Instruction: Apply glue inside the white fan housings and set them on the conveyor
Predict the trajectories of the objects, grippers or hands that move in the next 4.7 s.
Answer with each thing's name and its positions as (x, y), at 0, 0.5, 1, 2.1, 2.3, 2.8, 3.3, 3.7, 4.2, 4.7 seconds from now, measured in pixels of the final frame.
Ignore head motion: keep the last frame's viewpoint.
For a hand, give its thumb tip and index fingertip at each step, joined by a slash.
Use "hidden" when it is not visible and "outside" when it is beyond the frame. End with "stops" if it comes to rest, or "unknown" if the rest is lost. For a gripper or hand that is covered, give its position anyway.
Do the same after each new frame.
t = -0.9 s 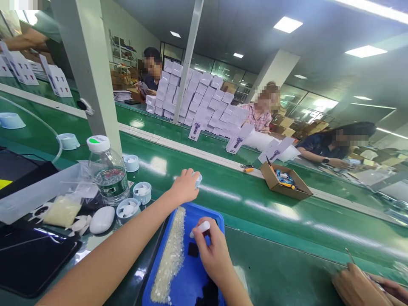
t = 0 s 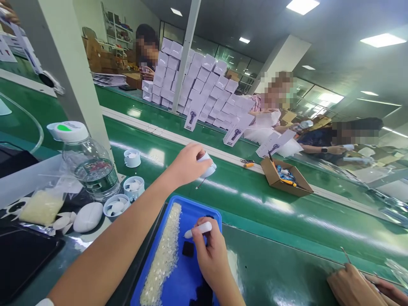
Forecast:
white pen-shaped tool: (199, 229) (201, 229) (221, 228) (273, 259) (266, 252) (203, 243) (234, 214) (234, 214) (231, 214) (219, 222)
pale blue fan housing: (207, 166) (209, 168) (209, 167) (218, 172) (214, 170) (200, 166) (218, 174) (232, 176) (232, 178) (241, 200)
left hand: (208, 161)/(199, 162) (210, 161)/(201, 163) (211, 157)/(203, 160) (220, 159)/(209, 162) (222, 159)/(209, 162) (210, 152)/(200, 158) (220, 164)/(215, 170) (229, 168)/(222, 175) (231, 171)/(222, 178) (237, 172)/(218, 189)
right hand: (195, 228)/(194, 230) (199, 229)/(198, 231) (220, 224)/(219, 228) (358, 261)/(341, 266) (277, 237)/(272, 248) (189, 238)/(194, 249) (241, 214)/(243, 212) (249, 216)/(244, 212) (233, 216)/(231, 209) (225, 227)/(211, 213)

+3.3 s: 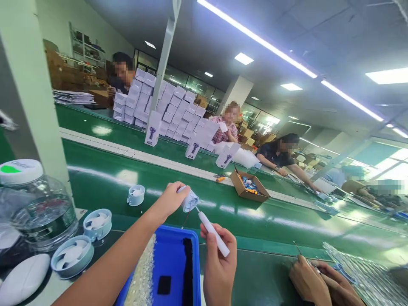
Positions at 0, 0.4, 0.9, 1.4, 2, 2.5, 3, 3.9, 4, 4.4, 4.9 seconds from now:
white pen-shaped tool: (213, 233) (216, 231) (212, 233) (201, 246) (221, 231) (206, 233) (179, 244) (199, 228) (200, 227) (199, 227) (201, 239)
pale blue fan housing: (189, 200) (199, 201) (199, 203) (206, 223) (193, 204) (352, 266) stops
pale blue fan housing: (136, 195) (136, 195) (136, 195) (136, 195) (136, 195) (136, 195) (172, 171) (176, 166) (177, 165) (179, 168) (178, 179)
left hand: (193, 187)/(189, 192) (201, 189)/(195, 197) (202, 192)/(195, 200) (205, 195)/(191, 213) (190, 209)/(186, 197) (174, 212)/(178, 185) (178, 171)/(162, 158) (179, 161)/(175, 161) (178, 160)/(177, 161) (176, 164)/(178, 163) (175, 172)/(177, 169)
right hand: (214, 234)/(216, 231) (220, 234)/(217, 230) (208, 236)/(206, 229) (200, 251)/(188, 238) (217, 236)/(213, 229) (207, 240)/(209, 243) (178, 244)/(177, 242) (198, 226)/(196, 223) (198, 227)/(197, 223) (196, 229)/(194, 226) (201, 236)/(199, 234)

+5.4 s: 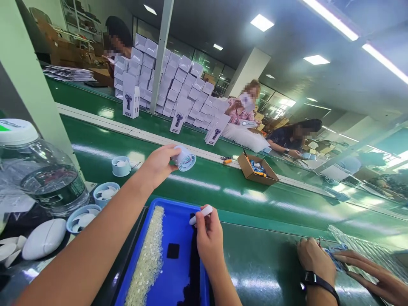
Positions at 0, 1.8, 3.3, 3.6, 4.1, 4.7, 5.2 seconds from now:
white pen-shaped tool: (201, 214) (183, 235) (228, 210) (226, 209) (222, 208) (217, 206) (207, 209)
pale blue fan housing: (184, 158) (199, 178) (222, 186) (226, 186) (232, 185) (241, 184) (188, 155)
left hand: (183, 148)/(184, 148) (198, 163)/(195, 168) (215, 171)/(206, 179) unknown
right hand: (197, 213)/(195, 212) (176, 239)/(176, 240) (228, 212)/(228, 209) unknown

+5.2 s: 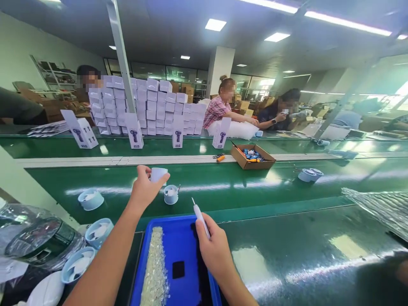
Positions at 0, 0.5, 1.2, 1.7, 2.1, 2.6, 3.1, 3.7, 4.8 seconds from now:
white pen-shaped tool: (201, 218) (188, 237) (180, 241) (200, 232) (201, 231) (197, 235) (202, 229) (209, 222) (199, 229)
pale blue fan housing: (158, 175) (244, 244) stops
pale blue fan housing: (171, 194) (159, 197) (163, 181) (159, 182) (154, 182) (159, 184) (166, 184) (181, 189) (196, 202)
left hand: (168, 175)/(155, 172) (175, 205)/(178, 200) (167, 183)/(165, 180) unknown
right hand: (200, 219)/(194, 221) (187, 233)/(187, 233) (182, 238)/(180, 238) (201, 226)/(199, 229) (200, 225)/(199, 229) (195, 230)/(195, 230) unknown

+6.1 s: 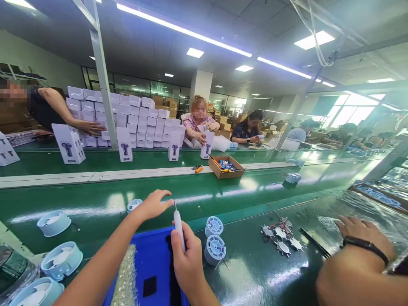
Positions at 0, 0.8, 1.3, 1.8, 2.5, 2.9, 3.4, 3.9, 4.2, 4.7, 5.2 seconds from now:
white pen-shaped tool: (179, 229) (156, 253) (174, 243) (170, 246) (158, 260) (180, 228) (182, 229) (176, 229) (168, 239) (175, 235) (192, 225)
pale blue fan housing: (135, 206) (133, 200) (131, 199) (136, 199) (140, 195) (154, 203) (158, 204) (160, 202) (166, 214) (172, 204) (184, 220)
left hand: (173, 203)/(172, 197) (145, 202)/(145, 188) (144, 201)/(145, 187) (146, 202)/(147, 188) (146, 187)/(142, 188) (159, 194)/(160, 198) (162, 195)/(161, 198) (166, 194)/(160, 204) (168, 191)/(155, 211) (181, 198)/(173, 199) unknown
right hand: (175, 231)/(169, 226) (155, 249)/(156, 250) (171, 237)/(174, 243) (166, 243)/(169, 249) (157, 257)/(157, 256) (181, 231)/(182, 226) (182, 230)/(183, 226) (174, 235)/(172, 233) (165, 245)/(155, 246) (171, 241)/(165, 236) (186, 234)/(178, 224)

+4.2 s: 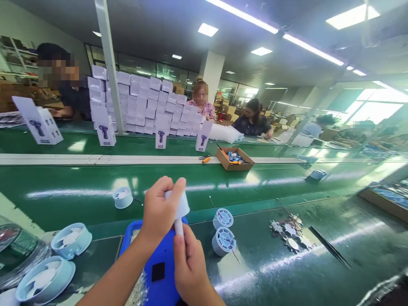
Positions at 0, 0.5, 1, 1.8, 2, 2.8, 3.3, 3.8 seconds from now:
white pen-shaped tool: (179, 229) (187, 225) (207, 218) (179, 221) (176, 230) (160, 245) (161, 246) (172, 241)
pale blue fan housing: (178, 204) (183, 194) (194, 210) (206, 228) stops
pale blue fan housing: (122, 197) (122, 197) (122, 197) (147, 194) (143, 195) (129, 174) (121, 168) (125, 168)
left hand: (181, 180)/(167, 200) (196, 188)/(186, 189) unknown
right hand: (176, 236)/(165, 235) (183, 232)/(175, 226) (201, 228)/(190, 216) (179, 228)/(177, 223) (173, 231)/(175, 229) (162, 240)/(162, 240) (163, 241)/(162, 242) (172, 238)/(170, 239)

